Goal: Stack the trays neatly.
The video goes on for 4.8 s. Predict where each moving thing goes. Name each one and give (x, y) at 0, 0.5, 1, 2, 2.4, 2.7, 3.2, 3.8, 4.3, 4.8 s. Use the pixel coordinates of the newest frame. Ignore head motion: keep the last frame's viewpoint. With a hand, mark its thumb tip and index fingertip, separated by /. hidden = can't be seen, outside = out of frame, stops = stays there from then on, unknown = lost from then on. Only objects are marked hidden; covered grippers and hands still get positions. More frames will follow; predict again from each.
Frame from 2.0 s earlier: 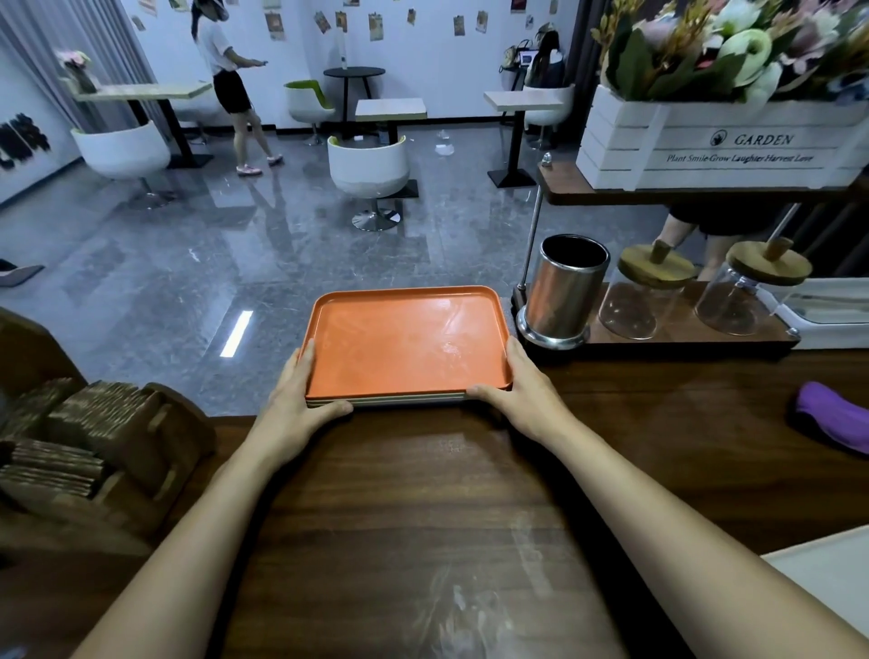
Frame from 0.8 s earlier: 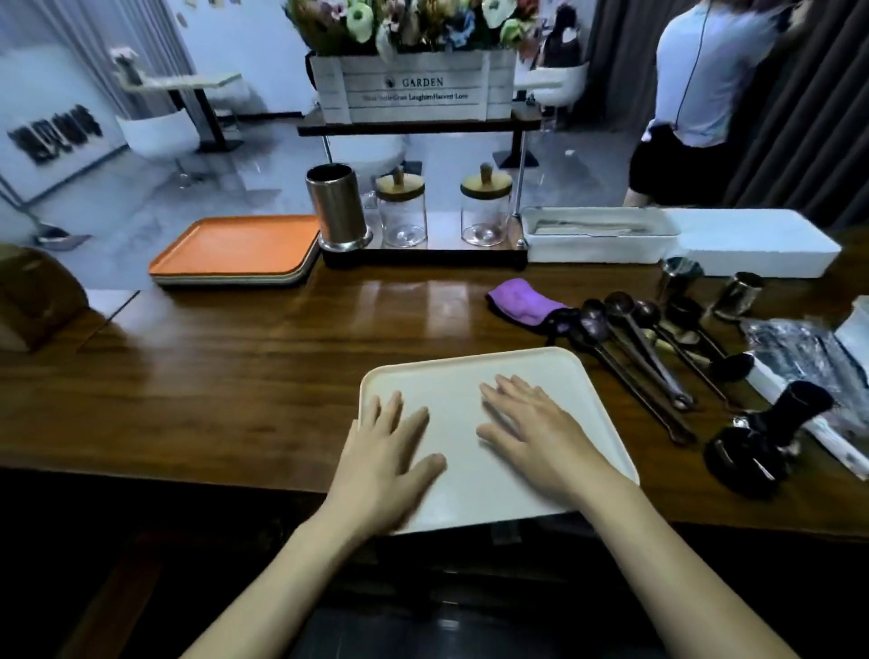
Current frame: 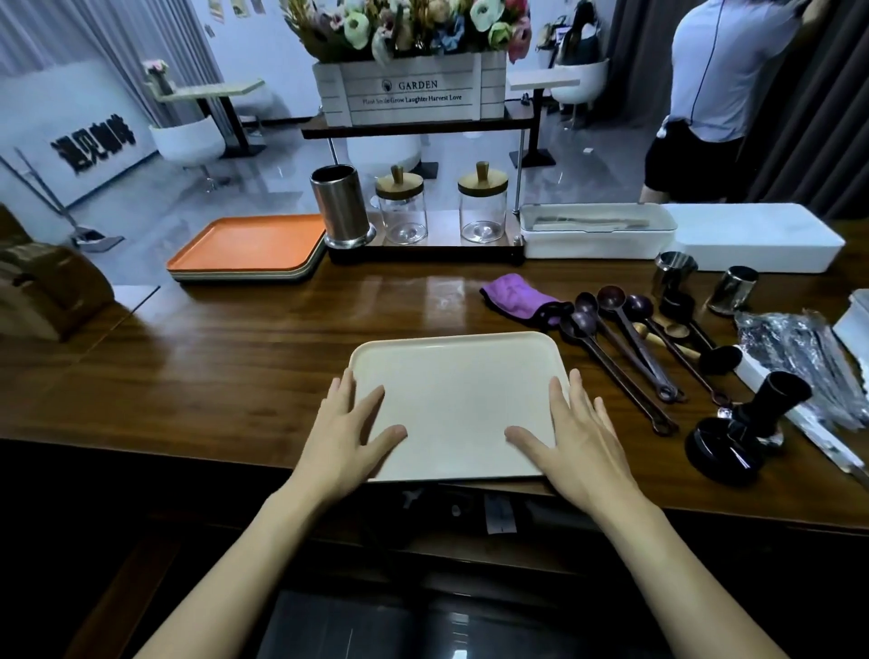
cream tray: (459, 406) (443, 396) (423, 378) (402, 356) (340, 339) (259, 316) (261, 266) (281, 257) stops
left hand: (403, 423)/(380, 382) (367, 415)/(340, 373) (337, 395)/(318, 347) (320, 391)/(307, 340) (245, 367)/(239, 320) (140, 334)/(146, 294) (145, 277)/(159, 246) (176, 258)/(190, 237) (193, 265)/(189, 229) (195, 264)/(187, 224)
right hand: (510, 422)/(558, 373) (490, 403)/(530, 365) (444, 394)/(505, 349) (406, 386)/(455, 338) (334, 363)/(385, 317) (241, 333)/(294, 290) (224, 274)/(273, 245) (240, 258)/(289, 232) (253, 264)/(294, 230) (253, 262)/(301, 231)

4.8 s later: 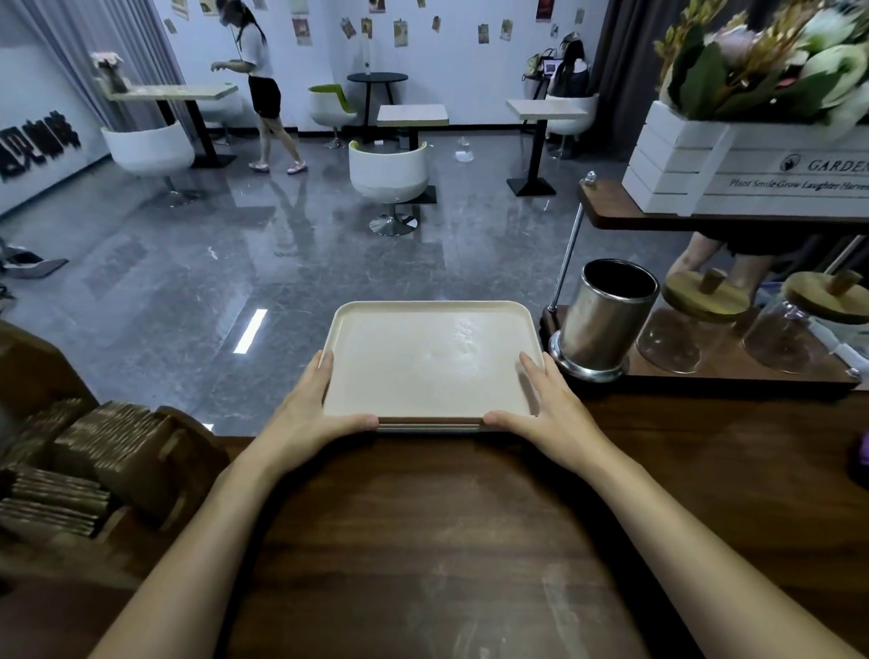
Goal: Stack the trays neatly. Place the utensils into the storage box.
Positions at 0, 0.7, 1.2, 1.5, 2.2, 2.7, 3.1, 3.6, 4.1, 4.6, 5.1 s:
left hand: (380, 415)/(342, 337) (378, 428)/(342, 343) (377, 450)/(303, 374) (420, 498)/(345, 420) outside outside outside outside outside outside outside
right hand: (484, 415)/(523, 349) (498, 421)/(547, 363) (535, 471)/(561, 402) (609, 530)/(615, 459) outside outside outside outside outside outside outside

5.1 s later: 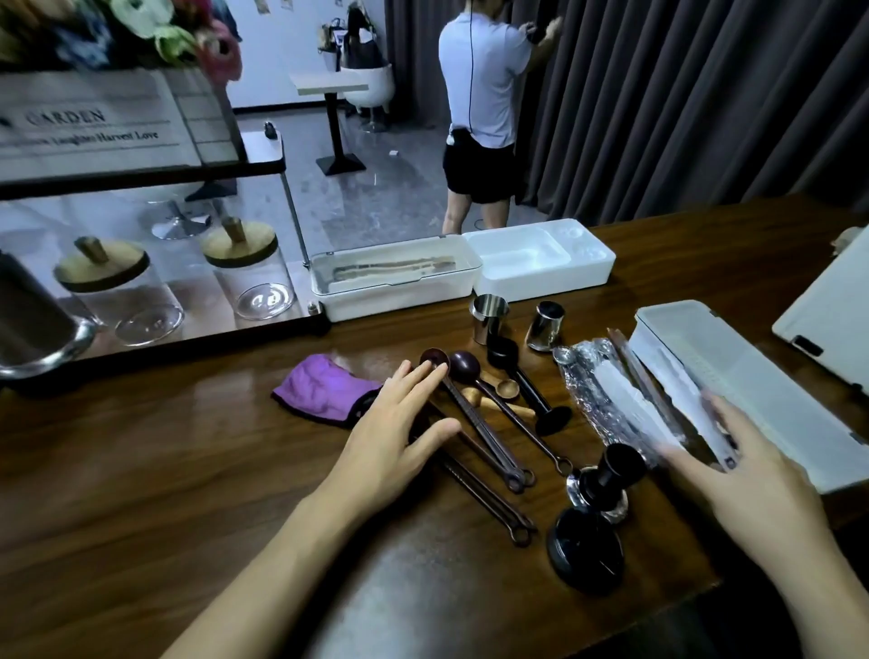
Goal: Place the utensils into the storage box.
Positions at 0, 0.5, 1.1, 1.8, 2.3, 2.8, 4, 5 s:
white plastic tongs: (665, 405) (514, 338) (436, 297) (441, 257) (441, 259) (426, 271) (370, 271) (382, 265)
left hand: (457, 418)/(443, 360) (473, 366)/(436, 295) (395, 307)/(385, 283) (332, 293)/(329, 267) (326, 283)/(326, 273) (322, 266)/(312, 270) (315, 263)/(309, 224) (318, 283)/(315, 258)
right hand: (656, 446)/(697, 394) (535, 372)/(518, 297) (470, 314)/(444, 267) (467, 266)/(449, 234) (469, 266)/(450, 235) (454, 279)/(434, 254) (394, 278)/(382, 254) (438, 244)/(425, 225)

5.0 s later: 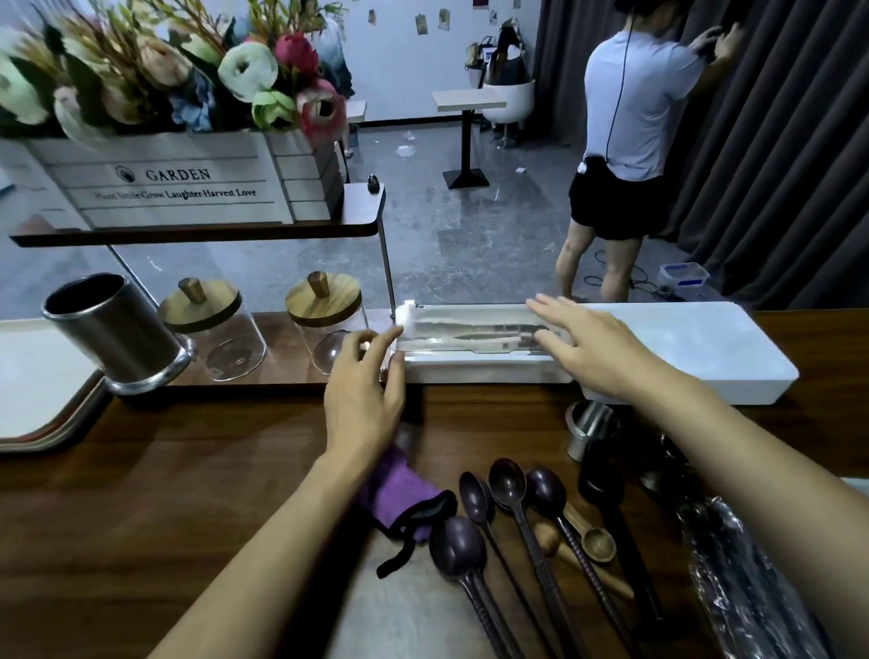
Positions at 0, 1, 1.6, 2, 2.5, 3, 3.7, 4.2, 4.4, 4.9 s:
left hand: (393, 353)/(395, 325) (487, 399)/(476, 343) (536, 518)/(535, 445) (579, 578)/(578, 500) (729, 571)/(754, 531) (742, 562)/(814, 543) (824, 637)/(819, 546) (718, 580)/(732, 555) (722, 581)/(730, 559) (698, 586)/(712, 585)
right hand: (541, 329)/(530, 300) (670, 373)/(651, 355) outside outside (860, 624)/outside outside/(829, 565) outside outside outside outside

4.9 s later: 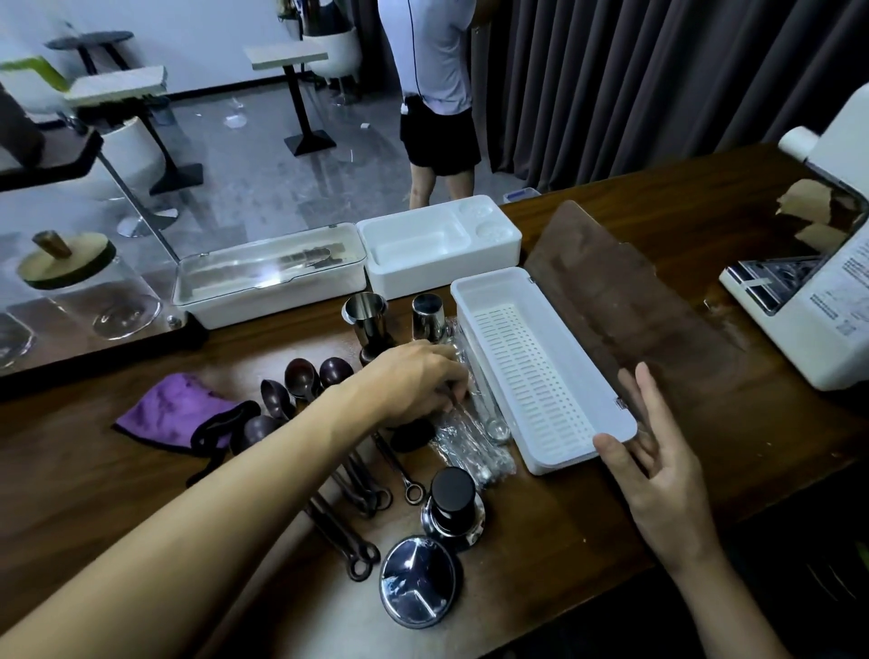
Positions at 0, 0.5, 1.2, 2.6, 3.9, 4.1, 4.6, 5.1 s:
plastic-wrapped metal spoon: (459, 401) (526, 348) (534, 388) stops
plastic-wrapped metal spoon: hidden hidden hidden (464, 375) (459, 360) (467, 342) (541, 344) (529, 368)
left hand: (449, 400)/(457, 395) (487, 332)/(492, 324) (520, 348)/(520, 342) (446, 374)/(452, 367) (447, 347)/(466, 350) (452, 334)/(471, 333) (529, 334)/(538, 329) (471, 330)/(480, 321)

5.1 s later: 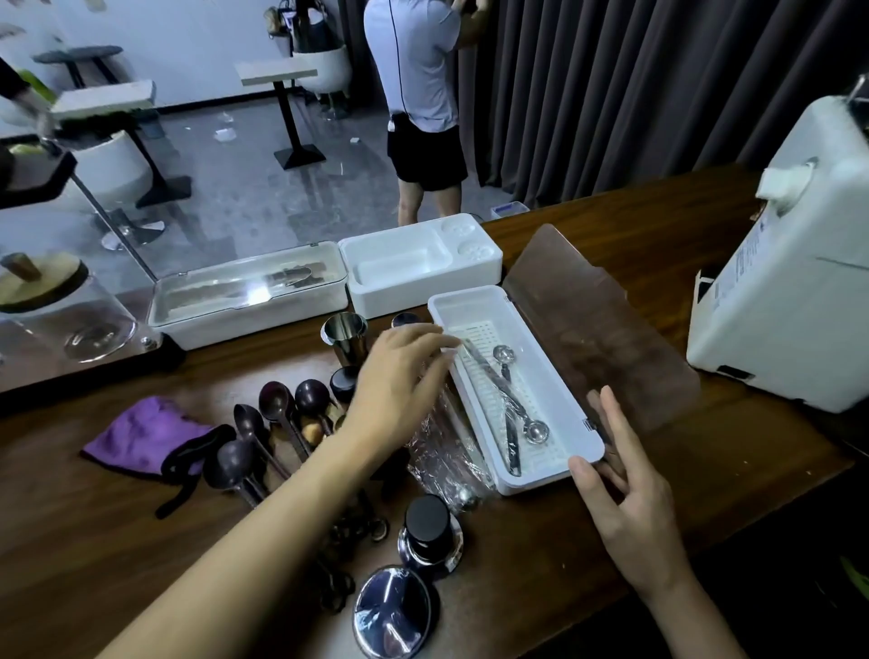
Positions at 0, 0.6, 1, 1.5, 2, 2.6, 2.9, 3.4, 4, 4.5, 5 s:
plastic-wrapped metal spoon: hidden hidden (442, 421) (434, 384) (461, 324) (499, 360) (507, 387) stops
plastic-wrapped metal spoon: hidden hidden hidden hidden hidden hidden hidden (438, 453) (425, 421) (407, 387) (415, 358)
left hand: (449, 351)/(459, 342) (444, 406)/(461, 396) (438, 410)/(444, 409) (388, 361)/(406, 378) (448, 333)/(473, 317) (526, 384)/(526, 376) (464, 365)/(480, 353) (415, 418)/(442, 404) (406, 394)/(413, 387) (389, 382)/(388, 383) (416, 357)/(434, 353)

